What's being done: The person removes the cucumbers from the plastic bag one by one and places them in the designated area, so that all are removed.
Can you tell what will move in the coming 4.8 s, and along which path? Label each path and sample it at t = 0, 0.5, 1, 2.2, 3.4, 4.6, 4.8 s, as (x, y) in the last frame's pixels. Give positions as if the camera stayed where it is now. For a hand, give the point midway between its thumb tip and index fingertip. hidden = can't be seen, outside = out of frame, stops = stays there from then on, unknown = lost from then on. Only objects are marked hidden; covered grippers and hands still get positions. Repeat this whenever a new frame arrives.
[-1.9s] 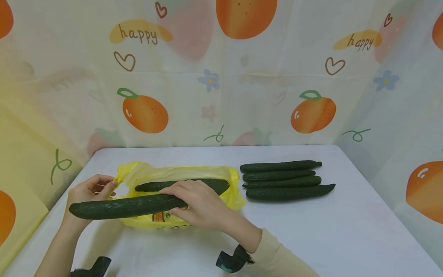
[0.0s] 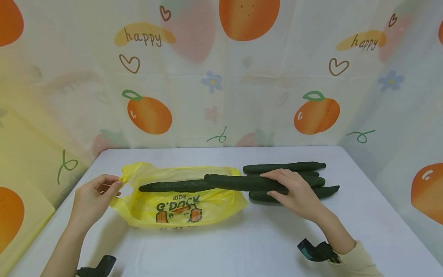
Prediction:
dark green cucumber: (256, 183) (285, 189) (301, 197) (299, 206) stops
right hand: (260, 185) (285, 190) (301, 198) (295, 207) (297, 207) (287, 194) (282, 192)

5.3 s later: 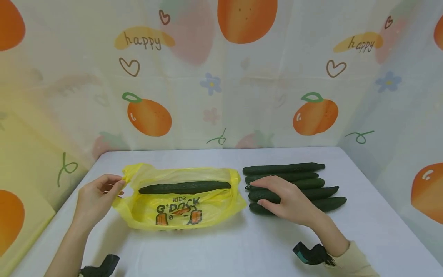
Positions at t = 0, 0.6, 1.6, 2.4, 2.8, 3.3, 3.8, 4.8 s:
right hand: (251, 193) (213, 194) (173, 179) (177, 179) (183, 179) (186, 183) stops

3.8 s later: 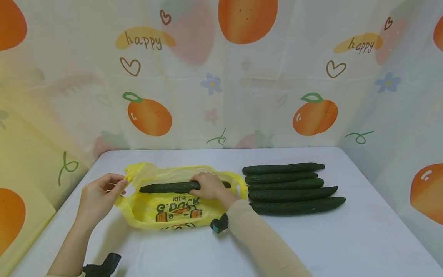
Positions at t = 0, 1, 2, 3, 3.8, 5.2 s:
dark green cucumber: (186, 187) (186, 187) (182, 187) (167, 183) (149, 182) (238, 178)
left hand: (125, 181) (120, 180) (115, 179) (117, 180) (120, 180) (122, 180)
right hand: (186, 186) (186, 185) (189, 185) (177, 184) (167, 182) (245, 178)

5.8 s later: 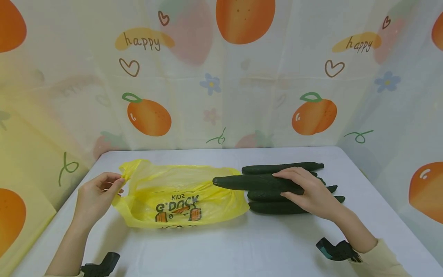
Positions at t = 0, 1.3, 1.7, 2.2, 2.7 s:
dark green cucumber: (269, 183) (303, 216) stops
right hand: (274, 185) (301, 216) stops

